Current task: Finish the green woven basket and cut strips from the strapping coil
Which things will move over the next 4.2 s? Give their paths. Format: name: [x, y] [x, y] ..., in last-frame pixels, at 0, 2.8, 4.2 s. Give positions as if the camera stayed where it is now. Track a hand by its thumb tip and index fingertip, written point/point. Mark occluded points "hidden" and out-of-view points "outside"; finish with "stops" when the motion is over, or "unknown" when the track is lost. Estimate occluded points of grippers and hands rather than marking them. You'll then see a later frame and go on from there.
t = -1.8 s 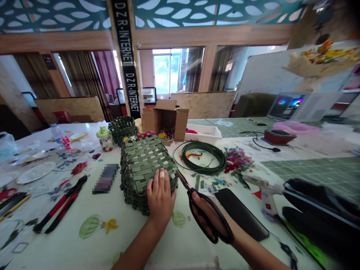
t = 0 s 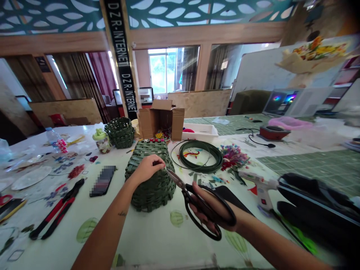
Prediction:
large green woven basket: [151, 177] [148, 174] [144, 179]
black-handled scissors: [195, 199] hidden [198, 205]
left hand: [164, 165]/[165, 166] [169, 197]/[172, 185] [122, 201]/[121, 198]

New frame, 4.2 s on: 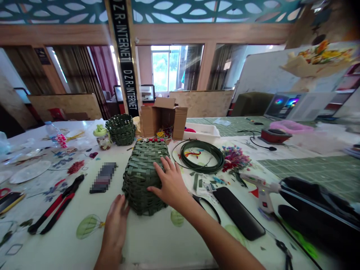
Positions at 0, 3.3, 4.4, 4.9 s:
large green woven basket: [146, 177] [162, 167] hidden [165, 165]
left hand: [124, 198]/[123, 196] [127, 180]/[129, 179] [261, 197]/[256, 170] [137, 173]/[129, 170]
right hand: [150, 190]/[156, 164] [189, 165]/[181, 162] unknown

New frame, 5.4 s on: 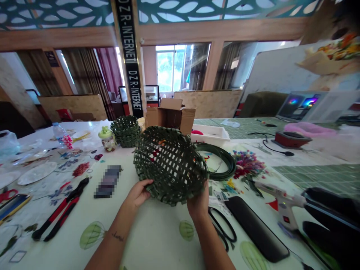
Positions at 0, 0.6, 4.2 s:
large green woven basket: [170, 165] [116, 127] [154, 157]
left hand: [154, 181]/[155, 178] [118, 155]/[114, 151] [148, 171]/[144, 170]
right hand: [206, 176]/[195, 168] [173, 187]/[171, 180] unknown

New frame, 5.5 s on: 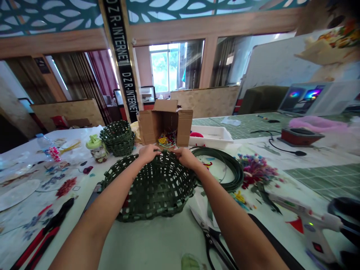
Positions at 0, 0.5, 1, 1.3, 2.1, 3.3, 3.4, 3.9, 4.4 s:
large green woven basket: [153, 186] [151, 184] [151, 184] [152, 184] [152, 184] [146, 190] [146, 190] [148, 182] [149, 155]
left hand: [160, 152]/[160, 151] [161, 151]/[161, 151] [162, 149]/[158, 151] [162, 151]/[158, 152] [162, 151]/[158, 152] [124, 233]/[132, 207] [124, 229]/[130, 210] [130, 197]/[132, 197] [137, 168]/[138, 167]
right hand: [178, 157]/[167, 151] [177, 159]/[169, 151] [177, 159]/[169, 154] [178, 159]/[170, 154] [178, 159]/[170, 155] [188, 226]/[177, 192] [183, 221]/[173, 193] [173, 192]/[175, 189] [167, 163]/[168, 161]

